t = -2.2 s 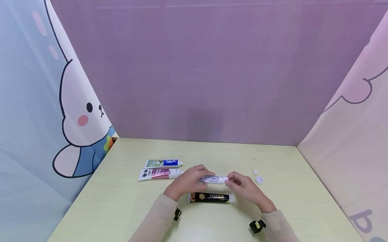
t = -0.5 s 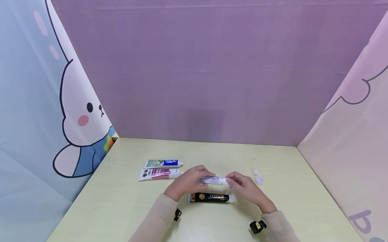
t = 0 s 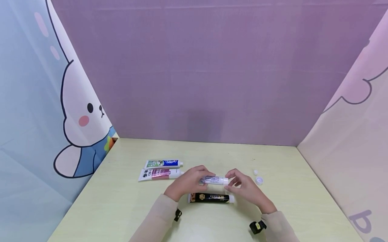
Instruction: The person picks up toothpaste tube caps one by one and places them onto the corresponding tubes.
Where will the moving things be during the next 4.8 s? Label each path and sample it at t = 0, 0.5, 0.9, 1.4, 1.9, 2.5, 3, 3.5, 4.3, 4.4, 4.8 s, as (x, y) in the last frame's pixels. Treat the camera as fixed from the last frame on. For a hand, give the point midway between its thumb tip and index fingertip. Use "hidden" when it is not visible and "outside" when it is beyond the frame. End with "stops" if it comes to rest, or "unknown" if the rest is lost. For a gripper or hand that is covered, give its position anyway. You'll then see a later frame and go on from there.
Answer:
green and white toothpaste tube: (206, 180) (206, 180) (206, 180) (207, 181) (208, 181) (210, 181) (211, 181) (210, 182) (211, 187) stops
small white tube cap: (226, 182) (226, 181) (226, 181) (227, 181) (229, 181) (232, 181) (233, 180) (231, 183) (231, 188) stops
left hand: (210, 181) (210, 181) (210, 181) (211, 181) (211, 182) (201, 183) (202, 182) (201, 184) (203, 187) stops
right hand: (225, 183) (225, 183) (225, 183) (222, 182) (224, 182) (227, 181) (230, 183) (230, 185) (229, 191) stops

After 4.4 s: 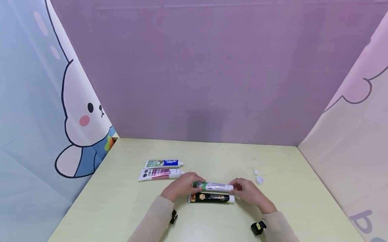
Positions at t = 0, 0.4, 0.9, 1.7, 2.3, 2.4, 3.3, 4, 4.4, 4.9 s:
pink and white toothpaste tube: (160, 174) (160, 174) (160, 174) (164, 173) (165, 174) (165, 174) (166, 172) (176, 168) (187, 172) (196, 174)
left hand: (203, 187) (202, 187) (193, 179) (169, 175) (167, 174) (167, 174) (169, 172) (178, 169) (190, 172) (199, 175)
right hand: (228, 190) (228, 190) (230, 189) (235, 187) (239, 185) (240, 185) (242, 183) (250, 181) (255, 180) (259, 180)

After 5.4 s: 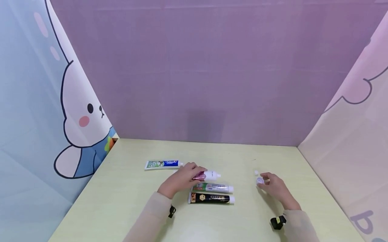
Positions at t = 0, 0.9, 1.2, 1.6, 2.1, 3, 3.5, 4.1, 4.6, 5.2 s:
wide white tube cap: (260, 180) (261, 181) (261, 181) (257, 180) (251, 179) (237, 178) (230, 178) (227, 177) stops
right hand: (259, 180) (259, 182) (259, 183) (255, 182) (251, 181) (235, 180) (229, 180) (226, 180) stops

